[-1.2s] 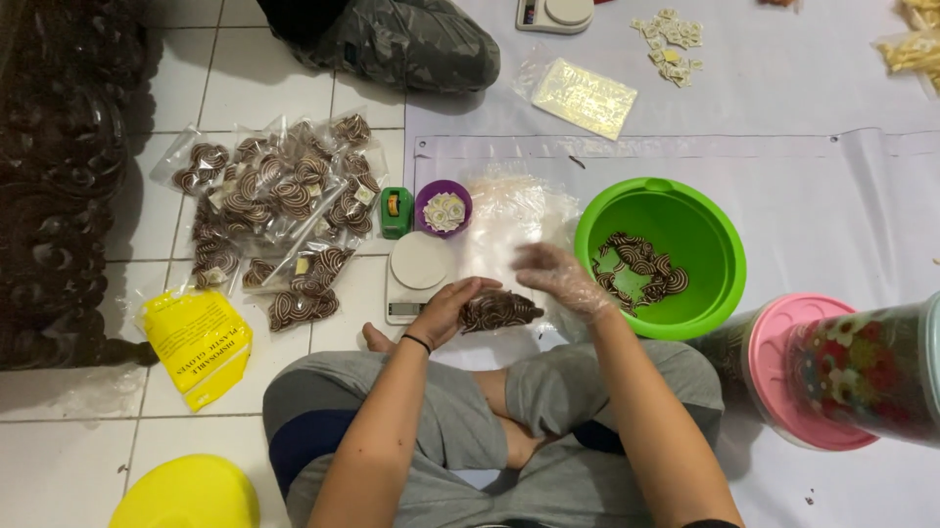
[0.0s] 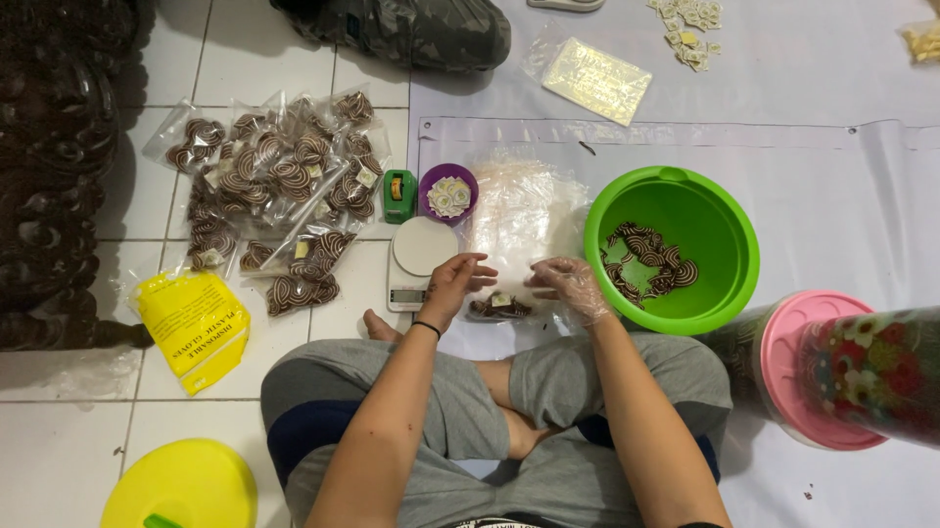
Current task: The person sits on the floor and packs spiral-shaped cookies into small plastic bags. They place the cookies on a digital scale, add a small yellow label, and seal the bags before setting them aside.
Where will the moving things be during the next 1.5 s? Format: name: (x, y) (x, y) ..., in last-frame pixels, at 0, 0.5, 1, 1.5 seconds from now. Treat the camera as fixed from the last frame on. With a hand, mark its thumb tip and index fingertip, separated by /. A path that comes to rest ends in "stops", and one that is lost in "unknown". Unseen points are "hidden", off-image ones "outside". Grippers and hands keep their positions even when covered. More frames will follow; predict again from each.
left hand: (474, 258)/(488, 255) (480, 265)/(490, 257) (474, 272)/(487, 270) (483, 276)/(483, 257)

